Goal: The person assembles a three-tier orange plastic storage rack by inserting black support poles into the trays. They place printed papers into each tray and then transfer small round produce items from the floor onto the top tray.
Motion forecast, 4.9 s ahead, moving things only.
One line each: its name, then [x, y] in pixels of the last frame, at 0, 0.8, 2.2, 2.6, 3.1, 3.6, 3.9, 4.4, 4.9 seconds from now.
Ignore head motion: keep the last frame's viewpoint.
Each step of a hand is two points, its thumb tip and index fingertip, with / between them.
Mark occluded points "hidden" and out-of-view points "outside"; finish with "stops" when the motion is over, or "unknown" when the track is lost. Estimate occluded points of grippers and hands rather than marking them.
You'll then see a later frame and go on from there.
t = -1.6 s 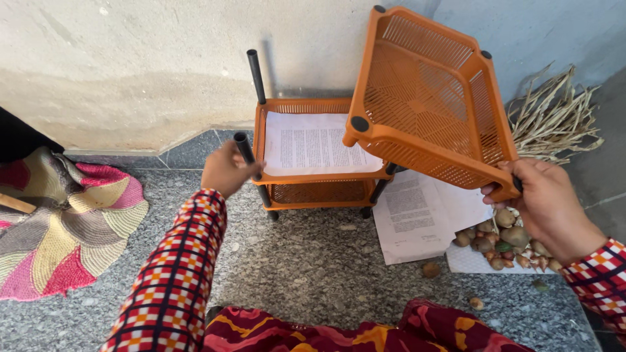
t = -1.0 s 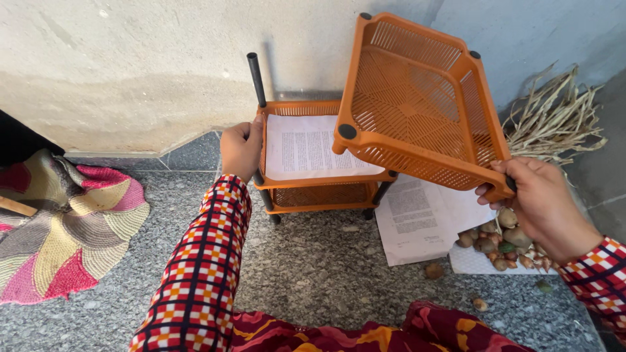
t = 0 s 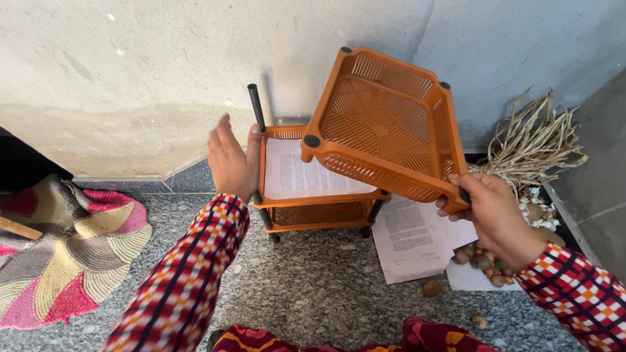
orange plastic tray with black corner caps: [383, 127] [336, 124] [331, 82] [321, 87] [323, 90] [323, 91] [322, 93] [321, 102] [320, 105]
left hand: [256, 129]/[227, 121] [273, 137]/[275, 138] [213, 73]/[232, 74] [216, 87]/[227, 99] [224, 95]/[231, 111] [225, 98]/[230, 115] [228, 105]/[232, 121] [239, 119]/[246, 134] [238, 117]/[241, 134]
right hand: [457, 175]/[445, 186] [421, 152]/[414, 151] [423, 48]/[405, 60] [417, 60]/[399, 74] [422, 66]/[398, 73] [420, 69]/[399, 79] [419, 73]/[398, 84] [414, 93]/[397, 98] [411, 97]/[396, 100]

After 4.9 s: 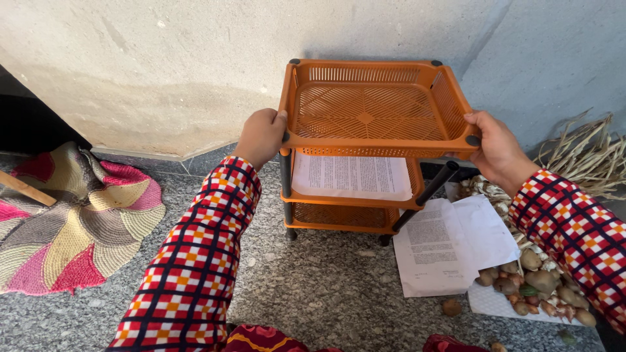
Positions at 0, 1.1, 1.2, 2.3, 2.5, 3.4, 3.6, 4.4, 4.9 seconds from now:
orange plastic tray with black corner caps: [372, 110] [363, 119] [362, 119] [357, 121] [352, 120] [341, 119] [340, 119] [367, 121] [366, 119]
left hand: [284, 111]/[282, 130] [273, 119]/[266, 134] [273, 119]/[266, 134] [267, 121]/[260, 134] [262, 132]/[256, 129] [249, 113]/[241, 124] [250, 118]/[243, 128] [315, 137]/[294, 108] [426, 220]/[449, 197]
right hand: [472, 114]/[451, 114] [452, 141]/[434, 139] [453, 142]/[436, 139] [445, 146]/[429, 144] [440, 148]/[424, 142] [419, 152]/[413, 143] [422, 147]/[411, 146] [460, 145]/[427, 162] [460, 249]/[465, 244]

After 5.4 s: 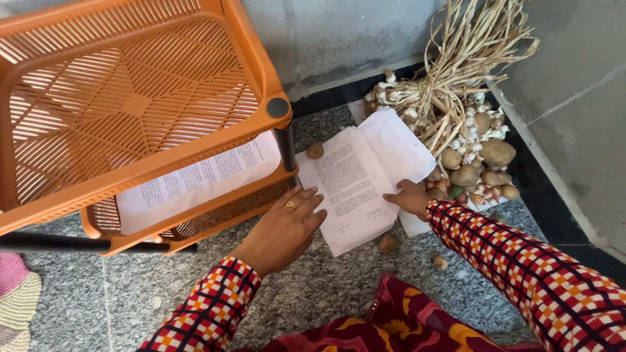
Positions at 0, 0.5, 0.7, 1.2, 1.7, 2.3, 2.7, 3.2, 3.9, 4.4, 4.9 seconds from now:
printed paper sheet: [349, 189] [355, 179] [378, 121] outside [109, 92] [113, 88] [108, 99] [121, 95] [151, 97] [130, 103] [132, 105]
left hand: [309, 232]/[321, 212] [305, 230]/[312, 219] [305, 224]/[313, 210] [71, 86]/[61, 50] [0, 154]/outside [77, 159]/[72, 174] [100, 157]/[92, 202] [103, 150]/[94, 197] [171, 170]/[137, 186] [166, 171]/[138, 181] [231, 194]/[213, 125]
right hand: [386, 197]/[398, 188] [395, 168]/[395, 167] [425, 128]/[423, 129] [310, 40]/[292, 22] [210, 123]/[184, 120] [204, 107]/[191, 116] [175, 120]/[219, 120] [194, 105]/[232, 109] [203, 94]/[212, 47] [200, 79]/[216, 76] [291, 107]/[292, 95]

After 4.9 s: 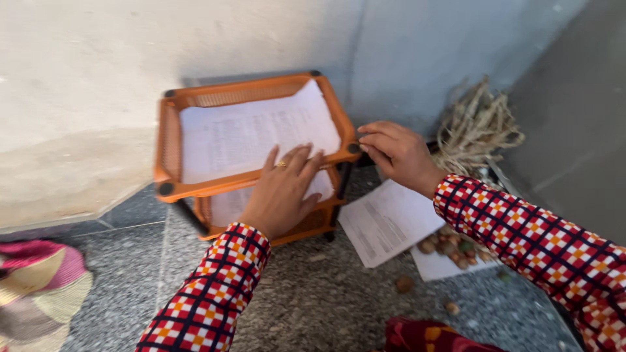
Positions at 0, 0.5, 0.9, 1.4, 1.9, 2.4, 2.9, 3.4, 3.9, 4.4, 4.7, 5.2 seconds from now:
printed paper sheet: [391, 219] [391, 219] [394, 217] [391, 212] [366, 217] [313, 272] [287, 268] [287, 259] [284, 265] [289, 252] [285, 239] [286, 241]
left hand: [318, 196]/[318, 152] [362, 227]/[383, 190] [358, 240]/[380, 210] [352, 247]/[367, 219] [343, 243]/[358, 200] [291, 277]/[298, 266] [238, 295]/[251, 276] [240, 287]/[241, 280] [261, 291]/[241, 297] [256, 252]/[251, 241] [289, 264]/[272, 234] [258, 259]/[256, 249]
right hand: [365, 147]/[366, 140] [425, 201]/[429, 189] [429, 227]/[440, 223] [423, 207]/[430, 202] [373, 233]/[373, 223] [329, 288]/[324, 269] [333, 269]/[324, 261] [331, 257]/[322, 248] [333, 256]/[321, 247] [325, 254]/[314, 246] [313, 241]/[308, 237] [326, 249]/[315, 240]

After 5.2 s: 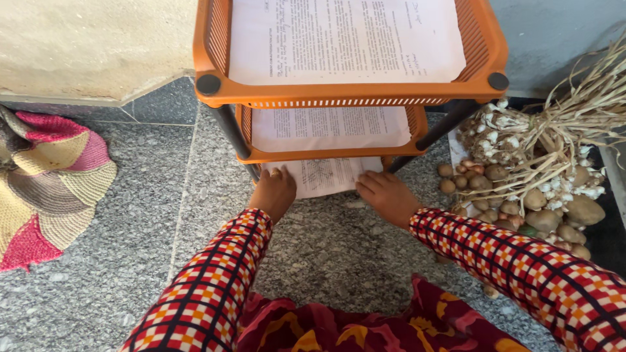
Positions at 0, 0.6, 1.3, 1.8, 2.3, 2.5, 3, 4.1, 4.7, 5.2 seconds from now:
printed paper sheet: [325, 176] [322, 173] [318, 171] [320, 173] [318, 175] [318, 175] [319, 178] [361, 168] stops
small round brown potato: [452, 252] [452, 252] [452, 252] [452, 252] [452, 252] [452, 252] [452, 252] [452, 252] [452, 252] [441, 238]
left hand: [286, 189]/[286, 176] [293, 187]/[291, 177] [301, 197]/[304, 175] [301, 195]/[300, 180] [281, 188]/[278, 185] [281, 188]/[279, 187] [282, 190]/[279, 190] [356, 183]/[372, 142] [423, 237]/[456, 209] [429, 253]/[457, 226]
right hand: [369, 196]/[359, 182] [368, 182]/[356, 172] [342, 189]/[345, 175] [348, 192]/[343, 177] [354, 188]/[356, 179] [359, 184]/[359, 179] [363, 182]/[361, 172] [399, 198]/[391, 156] [498, 223]/[494, 193] [440, 252]/[434, 243]

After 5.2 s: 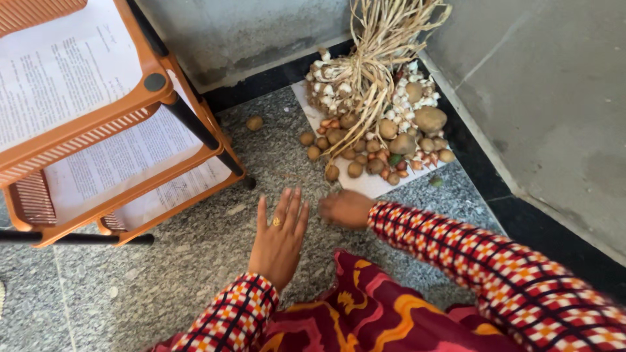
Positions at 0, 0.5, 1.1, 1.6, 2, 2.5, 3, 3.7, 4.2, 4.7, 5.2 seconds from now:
small round brown potato: [326, 210] [335, 204] [205, 86] [80, 83] [112, 87] hidden hidden hidden [86, 98] stops
left hand: [290, 238]/[305, 201] [275, 237]/[288, 197] [133, 212]/[123, 146] [70, 189]/[31, 118] [77, 204]/[39, 130] [82, 204]/[44, 128] [87, 190]/[51, 119] [115, 183]/[82, 112] [159, 189]/[147, 125] [267, 204]/[292, 165] [256, 204]/[275, 170]
right hand: [333, 222]/[326, 217] [347, 210]/[342, 207] [225, 94]/[213, 66] [111, 86]/[94, 66] [94, 66]/[147, 83] [103, 96]/[147, 96] [101, 102]/[124, 89] [129, 83]/[146, 81] [127, 76]/[117, 50] [346, 176]/[343, 171] [343, 193]/[336, 187]

